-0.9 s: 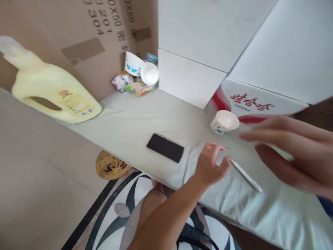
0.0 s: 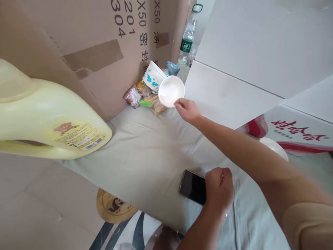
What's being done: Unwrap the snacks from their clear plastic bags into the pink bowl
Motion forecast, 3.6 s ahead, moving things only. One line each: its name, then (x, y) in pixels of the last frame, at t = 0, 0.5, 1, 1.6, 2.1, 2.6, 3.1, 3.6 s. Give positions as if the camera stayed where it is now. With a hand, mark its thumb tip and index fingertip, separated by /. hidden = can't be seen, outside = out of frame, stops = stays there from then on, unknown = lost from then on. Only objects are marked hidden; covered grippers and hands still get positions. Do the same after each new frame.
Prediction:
white paper bowl with blue print: (171, 91) (116, 140) stops
clear plastic bowl: hidden hidden hidden (163, 91) (205, 113) (256, 139) (316, 170) (316, 170)
right hand: (175, 105)/(173, 105) (172, 99)/(166, 96) (166, 93)/(168, 89) (165, 91)/(165, 93) unknown

